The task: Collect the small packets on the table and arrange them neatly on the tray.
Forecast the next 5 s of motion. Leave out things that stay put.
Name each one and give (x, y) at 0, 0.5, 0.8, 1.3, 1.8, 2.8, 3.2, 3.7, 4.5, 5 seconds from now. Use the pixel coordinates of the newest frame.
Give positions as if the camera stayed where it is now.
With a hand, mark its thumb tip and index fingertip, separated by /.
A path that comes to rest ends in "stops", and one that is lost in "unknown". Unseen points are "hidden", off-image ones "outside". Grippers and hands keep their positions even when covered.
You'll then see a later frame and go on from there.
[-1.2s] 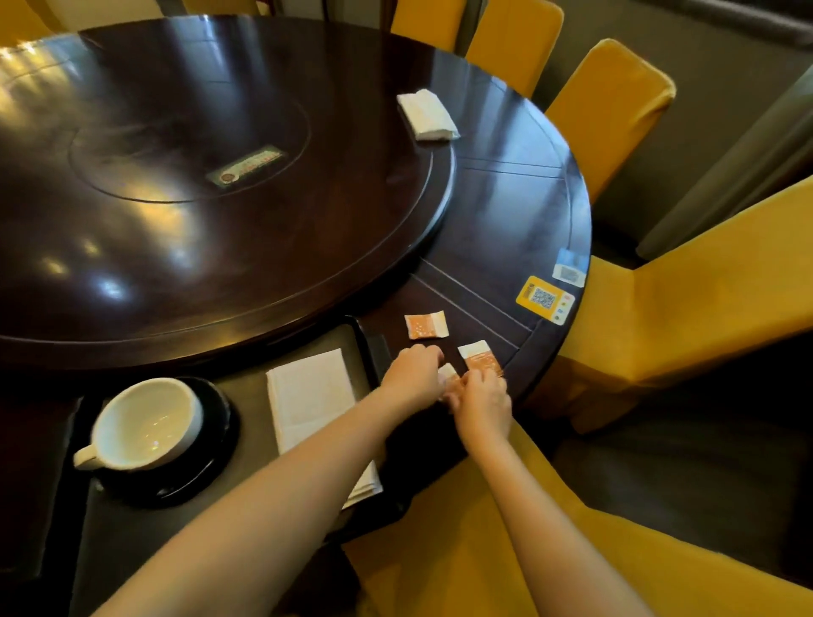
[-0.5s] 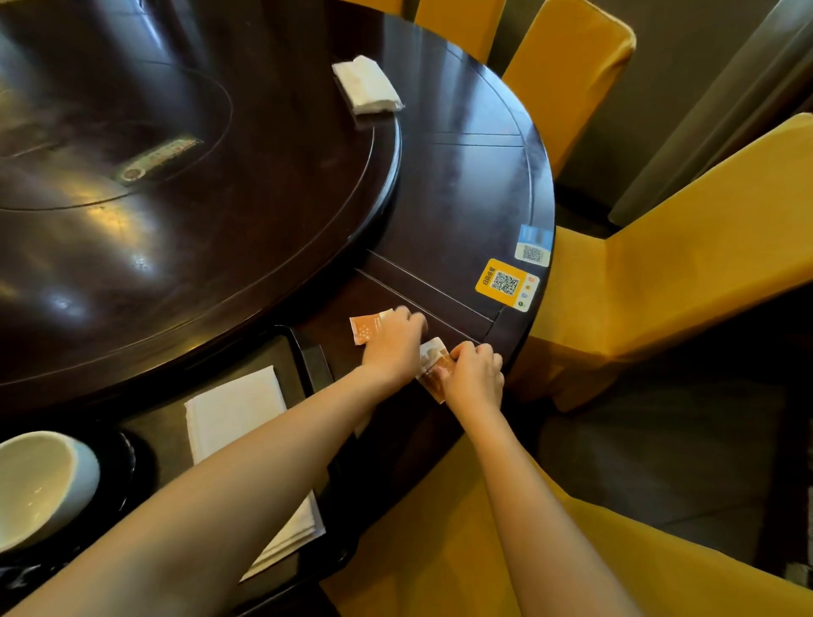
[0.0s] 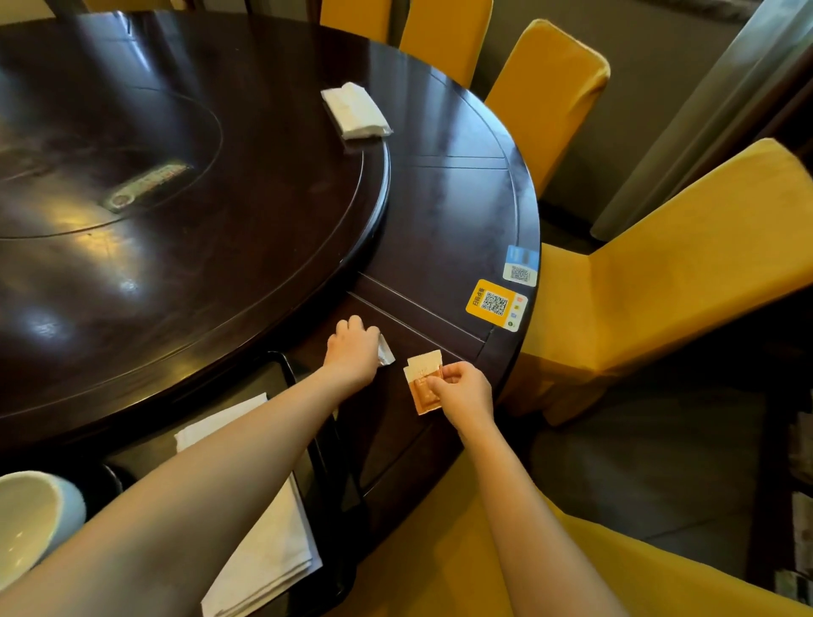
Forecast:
orange and white packet: (382, 350) (401, 358) (413, 341) (227, 374) outside outside stops
orange and white packet: (428, 375) (407, 352) (416, 339) (226, 373) outside outside outside stops
orange and white packet: (420, 389) (406, 361) (416, 345) (224, 380) outside outside outside stops
white cup: (28, 524) (28, 524) (28, 524) (28, 524) (28, 524) (28, 524) (28, 524) (42, 514) (27, 524) (39, 519)
black saucer: (57, 522) (57, 522) (57, 522) (57, 522) (57, 522) (57, 522) (57, 522) (59, 542) (47, 556) (56, 545)
left hand: (372, 355)/(373, 330) (396, 343)/(393, 340) (411, 305)/(419, 323) (206, 354)/(216, 347) outside outside outside outside outside outside
right hand: (431, 376)/(437, 372) (411, 351)/(412, 344) (420, 331)/(424, 322) (226, 391)/(232, 368) outside outside (95, 600)/(118, 598) (132, 510)/(146, 494) (51, 565)/(60, 477) (109, 576)/(126, 541)

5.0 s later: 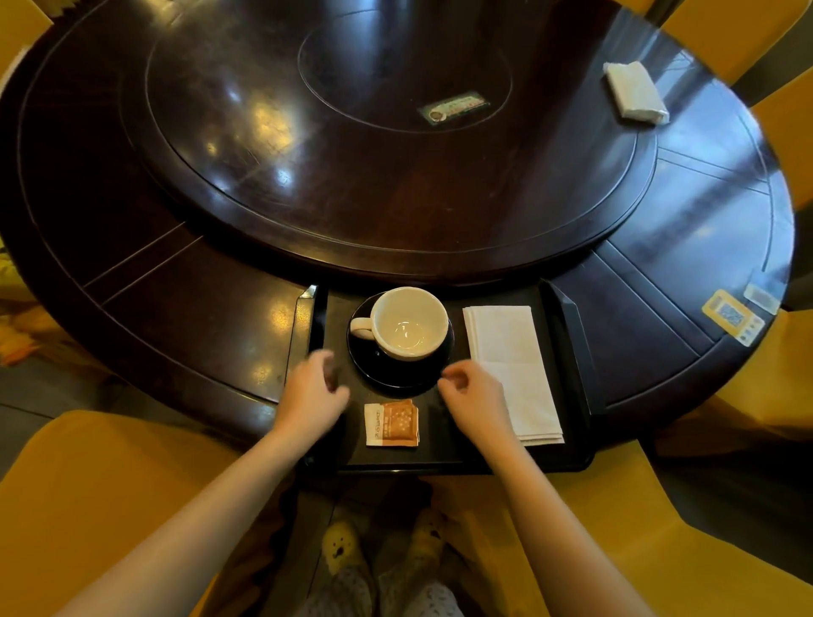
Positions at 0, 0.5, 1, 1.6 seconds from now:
left hand: (349, 386)/(333, 346) (389, 437)/(384, 394) (396, 427)/(390, 376) (486, 438)/(489, 419)
right hand: (438, 378)/(443, 363) (403, 441)/(409, 394) (494, 383)/(508, 359) (499, 408)/(524, 374)

